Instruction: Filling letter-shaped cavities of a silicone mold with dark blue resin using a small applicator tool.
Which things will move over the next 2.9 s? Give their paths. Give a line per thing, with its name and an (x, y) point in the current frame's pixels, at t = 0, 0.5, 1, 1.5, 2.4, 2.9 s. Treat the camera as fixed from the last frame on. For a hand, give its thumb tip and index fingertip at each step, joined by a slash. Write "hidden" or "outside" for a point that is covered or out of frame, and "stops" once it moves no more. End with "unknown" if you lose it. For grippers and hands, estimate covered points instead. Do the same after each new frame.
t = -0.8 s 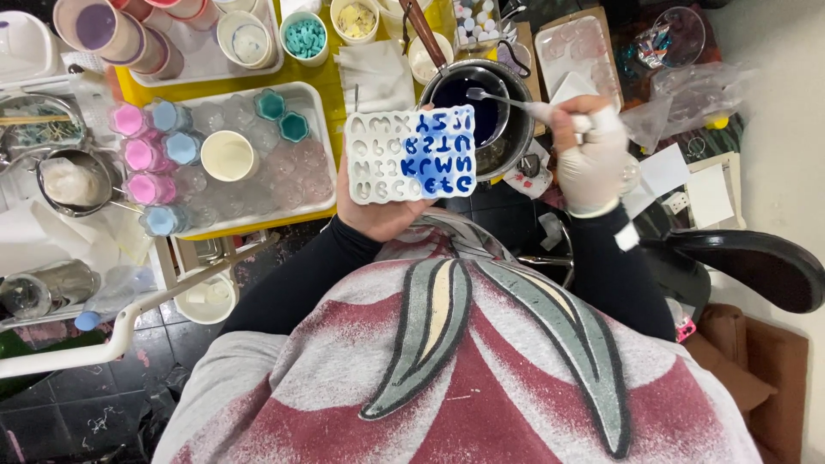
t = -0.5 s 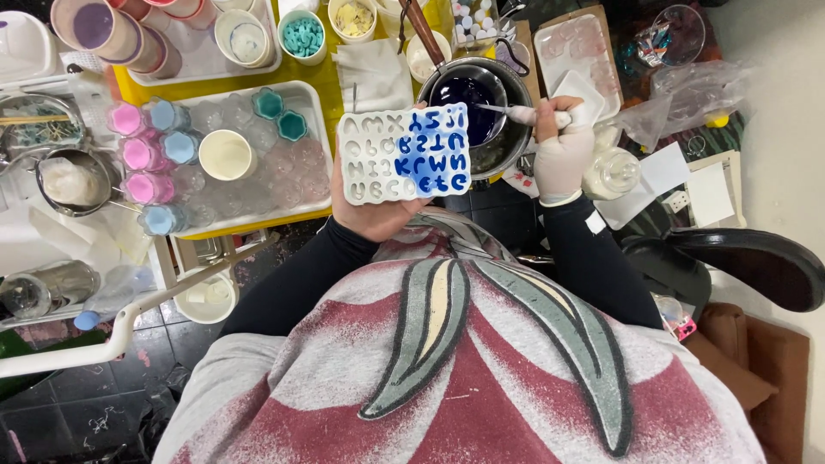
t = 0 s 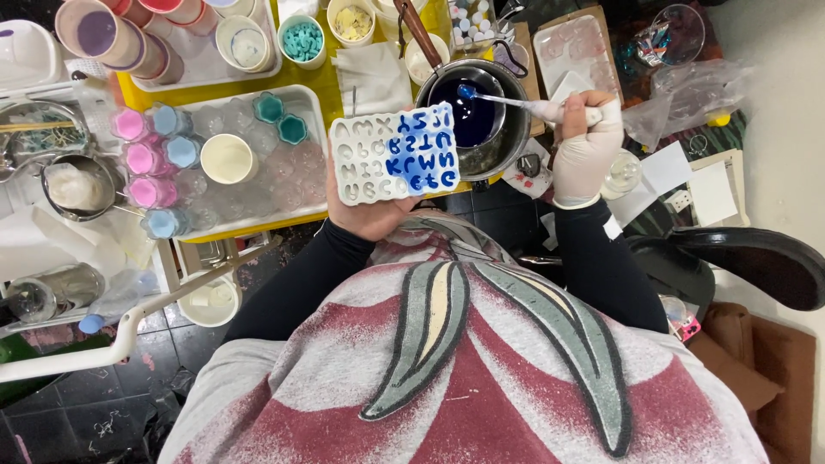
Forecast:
white silicone alphabet mold: (393, 153) (411, 140) (409, 132) (407, 134) (396, 142) (383, 149)
small metal spoon with white handle: (532, 107) (542, 127) (505, 165) (488, 197) (524, 126) (525, 117)
left hand: (328, 133)/(401, 109) (347, 119)/(418, 100) (343, 111)/(417, 93) (344, 116)/(416, 97) (331, 124)/(405, 101) (318, 129)/(393, 103)
right hand: (575, 98)/(571, 105) (605, 114)/(604, 118) (551, 155)/(555, 158) (507, 214)/(522, 211) (554, 122)/(556, 127) (568, 108)/(565, 114)

